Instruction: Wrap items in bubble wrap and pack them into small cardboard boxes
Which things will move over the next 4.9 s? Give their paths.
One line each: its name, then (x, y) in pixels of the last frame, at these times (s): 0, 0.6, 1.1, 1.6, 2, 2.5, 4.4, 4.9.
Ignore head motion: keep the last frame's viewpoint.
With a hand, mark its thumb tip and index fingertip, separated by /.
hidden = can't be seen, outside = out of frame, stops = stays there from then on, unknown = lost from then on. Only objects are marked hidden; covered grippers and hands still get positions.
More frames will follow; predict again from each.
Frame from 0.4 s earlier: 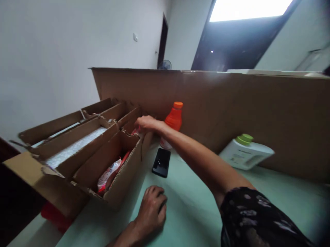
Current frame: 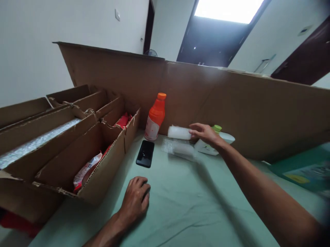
small bubble wrap roll: (179, 133) hidden hidden (165, 136) (165, 136) hidden hidden hidden
loose bubble wrap sheet: (39, 143) (39, 143) (1, 95) (175, 151) stops
small bubble wrap roll: hidden hidden hidden hidden (97, 107) (88, 102) hidden hidden
left hand: (144, 193)/(150, 191) (151, 191)/(149, 188) (151, 191)/(150, 188) (150, 193)/(150, 190) (152, 191)/(151, 187) unknown
right hand: (185, 127)/(186, 128) (58, 123)/(51, 122) (51, 99)/(58, 101) (171, 122)/(172, 117) (101, 101)/(100, 100) (89, 98)/(91, 99) (26, 113)/(38, 113) (39, 106)/(42, 101)

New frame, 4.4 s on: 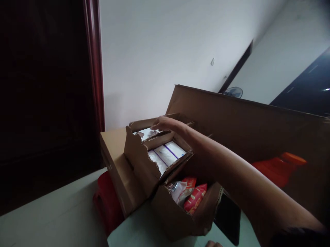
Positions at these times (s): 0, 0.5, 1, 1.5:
curled bubble wrap sheet: hidden (160, 127) (169, 123) outside
right hand: (152, 129)/(156, 131) (153, 125)/(155, 121) (173, 117)/(173, 117) outside

